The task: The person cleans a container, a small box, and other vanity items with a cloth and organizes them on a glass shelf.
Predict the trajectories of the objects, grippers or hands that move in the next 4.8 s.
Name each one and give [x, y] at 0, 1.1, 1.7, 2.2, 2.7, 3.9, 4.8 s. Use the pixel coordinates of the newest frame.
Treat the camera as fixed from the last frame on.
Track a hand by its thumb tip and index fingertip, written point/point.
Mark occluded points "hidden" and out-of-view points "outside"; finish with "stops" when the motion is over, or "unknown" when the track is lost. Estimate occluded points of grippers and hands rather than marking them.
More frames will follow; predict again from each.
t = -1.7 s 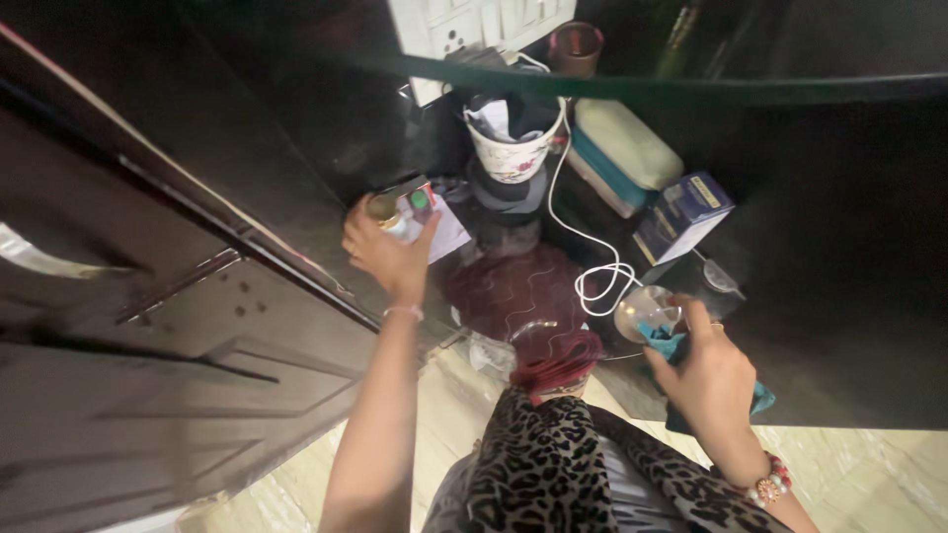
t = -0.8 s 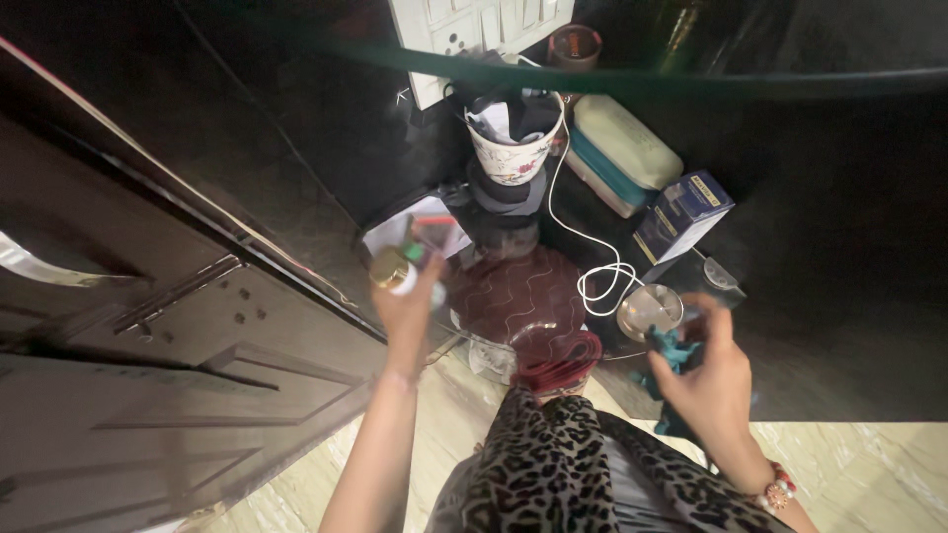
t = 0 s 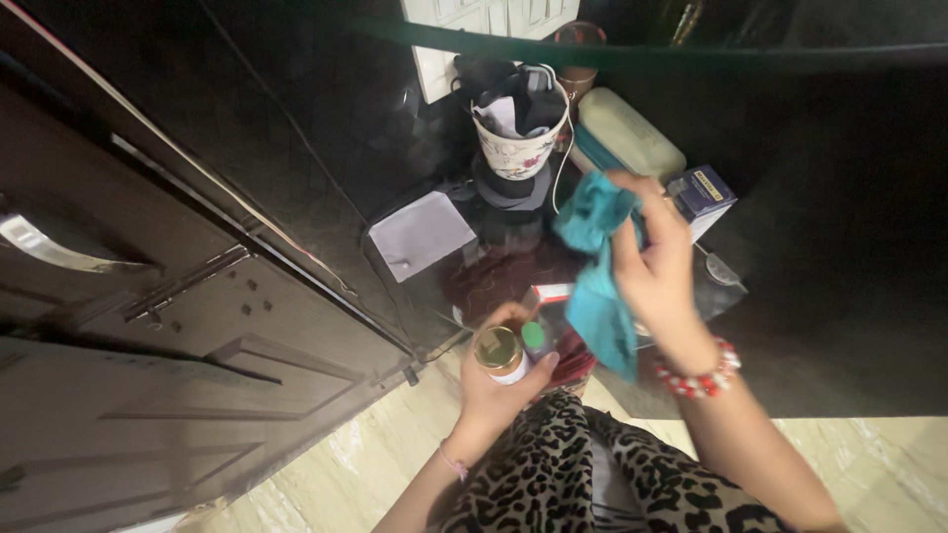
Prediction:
teal cleaning cloth: [598, 274] [588, 354] [595, 360] [576, 366] [592, 316] [548, 362] [561, 326]
white bottle with gold cap: [502, 355] [498, 341] [507, 348] [495, 352] [470, 345] [497, 322] [516, 319]
small bottle with green cap: [535, 341] [517, 315] hidden hidden hidden [524, 304] [526, 294]
small red medicine box: [551, 299] [533, 278] [522, 304] [517, 316] [506, 306] [509, 254] [505, 257]
left hand: [552, 359]/[528, 318] [533, 334]/[507, 284] [515, 326]/[526, 301] [492, 319]/[514, 299] [447, 307]/[482, 292] [517, 300]/[520, 283] [540, 315]/[526, 287]
right hand: [613, 222]/[596, 182] [559, 312]/[558, 287] [576, 288]/[574, 263] [557, 312]/[546, 276] [604, 289]/[607, 251] [554, 311]/[542, 276] [582, 344]/[552, 296]

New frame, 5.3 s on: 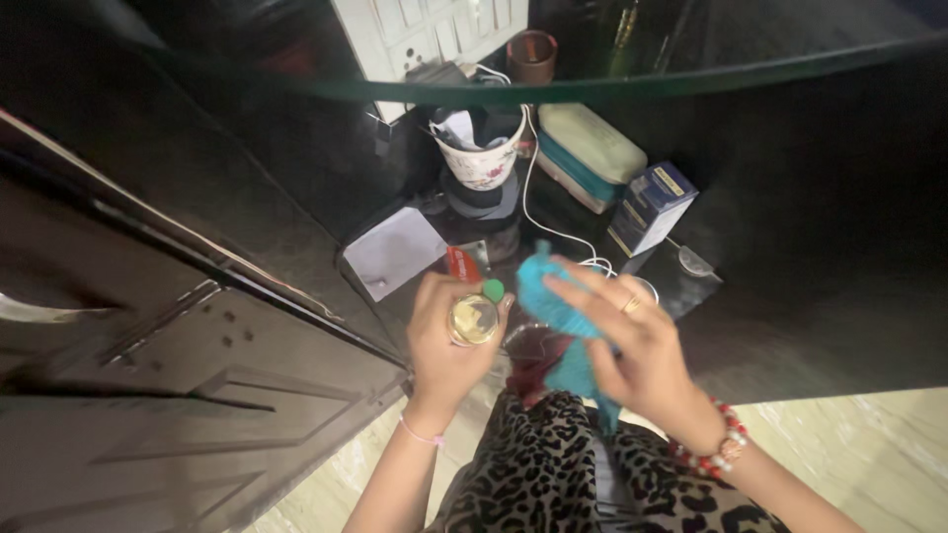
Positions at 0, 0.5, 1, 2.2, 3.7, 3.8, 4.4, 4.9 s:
teal cleaning cloth: [564, 326] [581, 350] [605, 343] [558, 436] [540, 372] [537, 371] [438, 428] [439, 326]
white bottle with gold cap: [472, 320] [487, 344] [514, 292] [529, 397] [503, 322] stops
small bottle with green cap: [493, 293] [516, 318] hidden [528, 289] stops
larger white paper: [394, 252] [394, 252] [394, 252] [394, 252] [373, 261] [368, 258] [296, 272] [268, 318]
left hand: [508, 302]/[479, 291] [532, 324]/[507, 305] [533, 295]/[515, 277] [588, 402]/[563, 327] [363, 311]/[370, 284] [354, 300]/[365, 288] [280, 320]/[272, 308] [266, 359]/[269, 343]
right hand: [596, 335]/[553, 285] [629, 355]/[575, 341] [640, 342]/[604, 321] [539, 356]/[530, 326] [555, 323]/[547, 340] [554, 322]/[548, 342] [422, 435]/[415, 396] [379, 319]/[365, 275]

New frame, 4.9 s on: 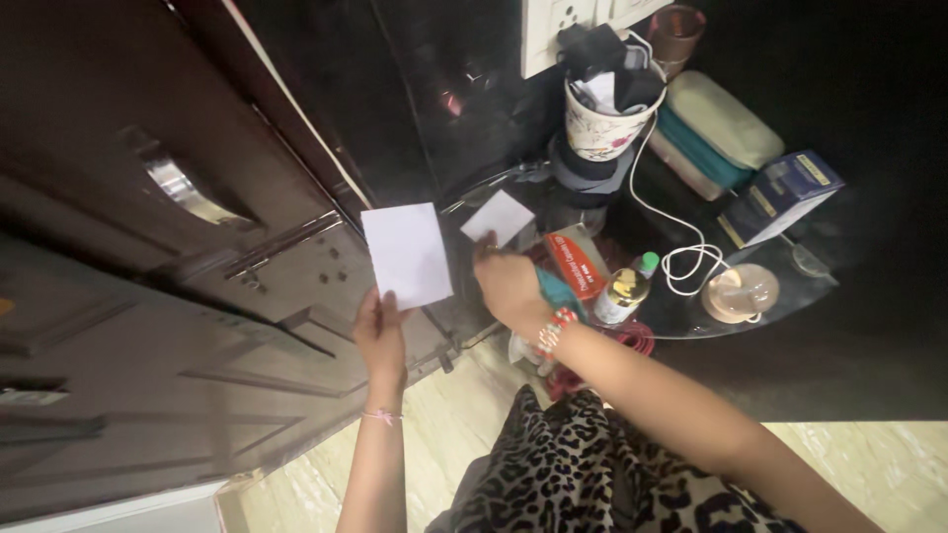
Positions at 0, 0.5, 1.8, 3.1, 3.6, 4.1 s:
teal cleaning cloth: [557, 292] [573, 324] [515, 367] [471, 255] [552, 213] [552, 213]
larger white paper: [406, 255] [457, 252] [441, 296] [447, 360] [443, 332] [503, 286]
small white paper slip: [498, 219] [470, 286] hidden hidden hidden [397, 330]
left hand: [389, 295]/[390, 282] [431, 297]/[457, 284] [432, 334]/[476, 307] [409, 373]/[446, 340] [406, 345]/[430, 319] [371, 350]/[369, 324]
right hand: [494, 277]/[488, 233] [490, 337]/[473, 320] [481, 321]/[473, 290] [497, 266]/[484, 232] [487, 328]/[475, 305] [543, 290]/[536, 267]

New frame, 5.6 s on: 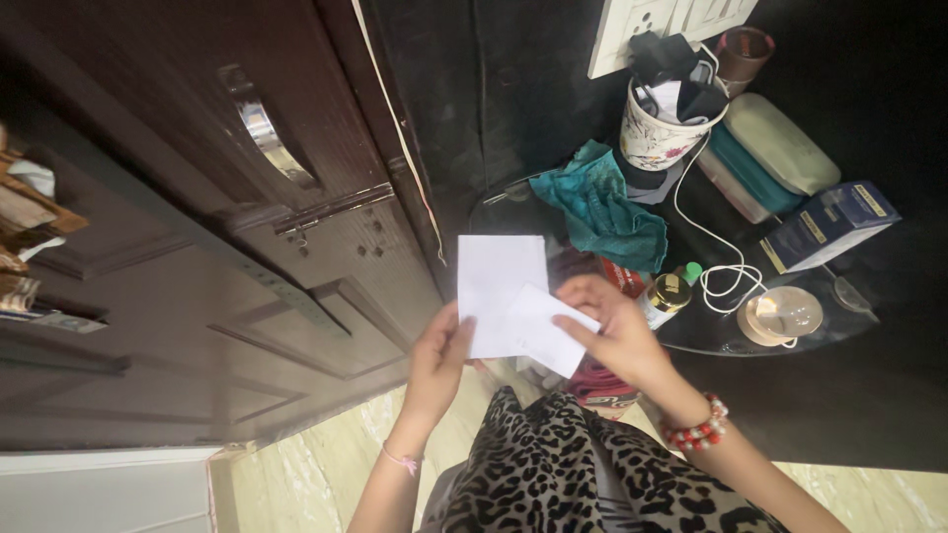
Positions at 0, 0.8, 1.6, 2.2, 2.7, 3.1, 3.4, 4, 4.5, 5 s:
larger white paper: [499, 289] [510, 292] [518, 299] [520, 340] [522, 325] [526, 318] [529, 318] [532, 317] [540, 341] [539, 348]
small white paper slip: [551, 329] [513, 336] [523, 335] hidden hidden hidden hidden hidden hidden hidden
left hand: [470, 325]/[476, 300] [484, 333]/[489, 301] [486, 335]/[494, 303] [481, 339]/[491, 316] [485, 325]/[496, 307] [489, 330]/[501, 310] [486, 324]/[500, 308] [486, 322]/[502, 316] [487, 322]/[501, 309] [477, 326]/[494, 316]
right hand: [554, 322]/[556, 294] [531, 325]/[522, 304] [545, 310]/[531, 289] [547, 332]/[528, 311] [547, 311]/[529, 302] [554, 306]/[537, 301] [559, 301]/[539, 293] [562, 305]/[543, 297] [568, 317]/[552, 299] [580, 326]/[558, 321]

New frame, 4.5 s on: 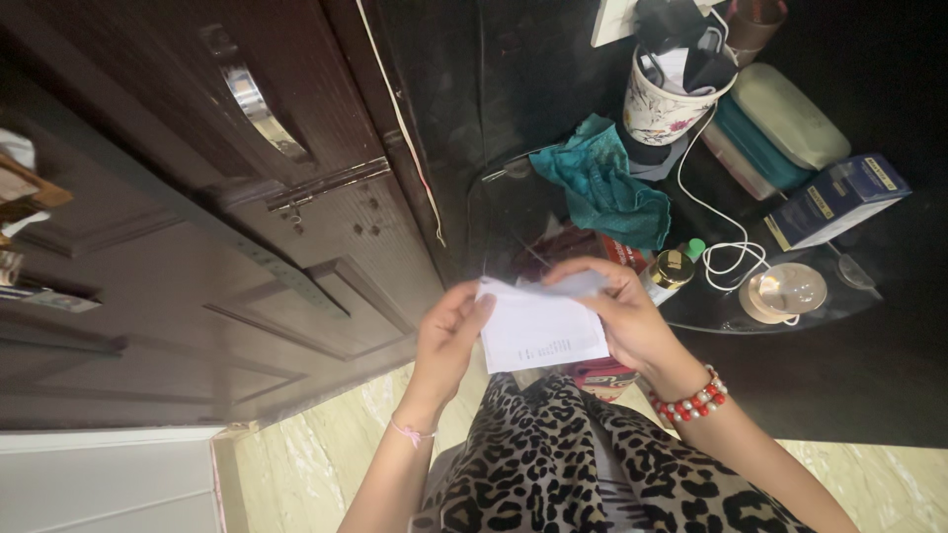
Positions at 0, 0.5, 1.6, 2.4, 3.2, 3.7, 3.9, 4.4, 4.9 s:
larger white paper: [541, 323] [540, 329] [547, 320] [535, 340] [540, 318] [555, 314] [567, 303] [658, 287] [716, 276]
left hand: [487, 303]/[501, 290] [477, 307]/[494, 297] [504, 294]/[509, 288] [499, 308]/[507, 306] [523, 329]/[533, 315] [548, 323]/[550, 297] [565, 314]/[570, 285] [651, 315]/[656, 277] [680, 271]/[687, 240]
right hand: [570, 298]/[553, 280] [582, 307]/[559, 302] [560, 305]/[556, 298] [561, 331]/[567, 306] [554, 273]/[551, 278] [563, 290]/[553, 286] [596, 306]/[581, 279] [696, 290]/[701, 285] [786, 289]/[783, 268]

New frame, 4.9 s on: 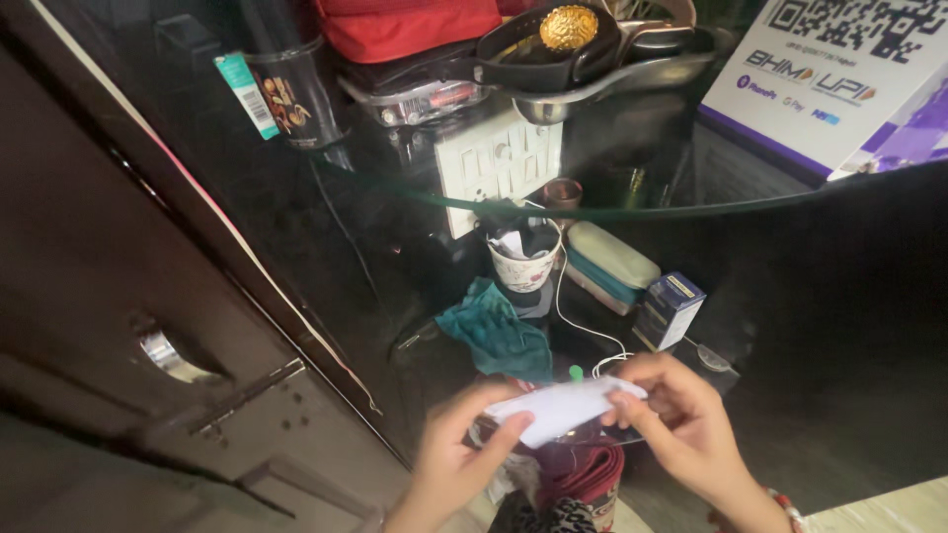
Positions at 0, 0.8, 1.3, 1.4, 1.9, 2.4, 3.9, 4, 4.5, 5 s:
larger white paper: [563, 409] [397, 329] [293, 307] [283, 309] [308, 309] [423, 283] [397, 120] [390, 127] hidden hidden
tall black printed tumbler: [293, 77] [293, 77] [345, 62] [358, 58] [433, 37] [704, 89] [742, 55] stops
red pouch: [407, 25] [407, 25] [407, 25] [407, 25] [407, 25] [407, 25] outside outside outside outside
left hand: [528, 417]/[526, 390] [352, 350]/[344, 339] [253, 331]/[260, 324] [244, 332]/[255, 325] [270, 330]/[279, 323] [372, 295]/[372, 253] [353, 79]/[300, 51] [358, 113]/[309, 94] [409, 148]/[360, 134] [411, 144]/[386, 141]
right hand: [620, 401]/[613, 384] [476, 292]/[458, 237] [276, 79]/outside [289, 82]/outside [411, 118]/outside [673, 112]/outside [396, 95]/outside [401, 115]/outside [389, 88]/[342, 41] [391, 101]/[351, 65]

